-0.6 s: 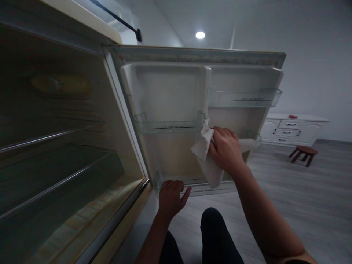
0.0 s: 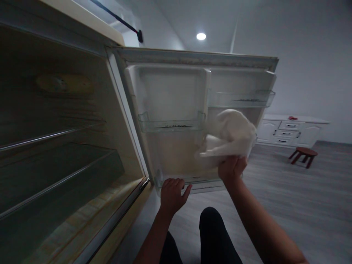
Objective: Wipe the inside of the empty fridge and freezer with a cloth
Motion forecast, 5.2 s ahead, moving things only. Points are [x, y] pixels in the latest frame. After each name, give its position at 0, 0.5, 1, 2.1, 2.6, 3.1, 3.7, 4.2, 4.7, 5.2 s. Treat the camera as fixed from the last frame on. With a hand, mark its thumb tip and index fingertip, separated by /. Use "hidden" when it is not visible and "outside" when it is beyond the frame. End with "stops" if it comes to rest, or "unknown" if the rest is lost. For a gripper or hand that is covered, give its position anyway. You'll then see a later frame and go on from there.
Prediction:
white cleaning cloth: [189, 150] [175, 149] [172, 154] [190, 163] [179, 170] [219, 165] [164, 151] [186, 165] [170, 185] [218, 182]
fridge door with clear shelves: [195, 117] [202, 120] [201, 117] [200, 117] [201, 118] [204, 115] stops
left hand: [190, 185]/[184, 189] [189, 186]/[183, 190] [189, 187]/[183, 190] [190, 186]/[184, 189] [190, 186]/[183, 190] [189, 187]/[183, 191] [190, 186]/[183, 190] [188, 190]/[182, 190] [172, 194]/[163, 184] [173, 194]/[165, 184]

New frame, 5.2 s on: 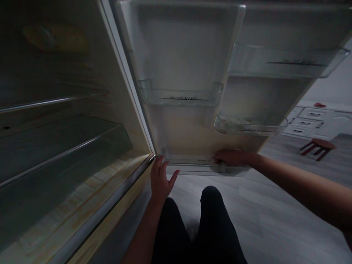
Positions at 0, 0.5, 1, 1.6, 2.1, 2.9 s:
white cleaning cloth: [223, 165] [222, 161] [147, 183] [170, 179] [208, 172] [234, 151]
fridge door with clear shelves: [220, 88] [221, 90] [221, 89] [220, 89] [219, 90] [209, 89]
left hand: [178, 171]/[170, 162] [179, 171]/[171, 162] [138, 179]/[123, 172] [151, 177]/[154, 174] [195, 165]/[190, 158] [198, 163]/[189, 163]
right hand: [226, 164]/[220, 166] [221, 163]/[220, 164] [151, 194]/[157, 179] [168, 164]/[167, 163] [209, 167]/[204, 159] [237, 148]/[237, 147]

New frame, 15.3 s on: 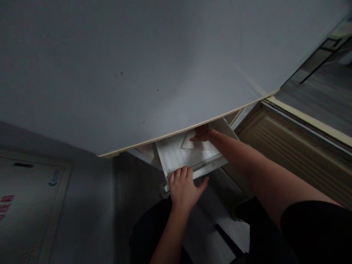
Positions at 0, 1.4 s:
white cleaning cloth: [194, 143] [174, 155]
right hand: [187, 143]/[190, 127] [178, 165]/[165, 150]

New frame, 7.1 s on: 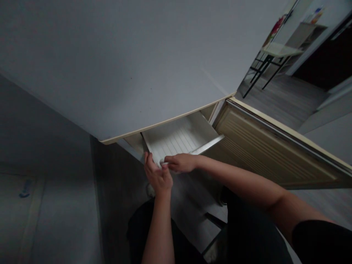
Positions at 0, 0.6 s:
white cleaning cloth: [165, 163] [176, 160]
left hand: [166, 167]/[152, 153] [156, 169]/[154, 154]
right hand: [166, 168]/[166, 167] [169, 175]/[169, 163]

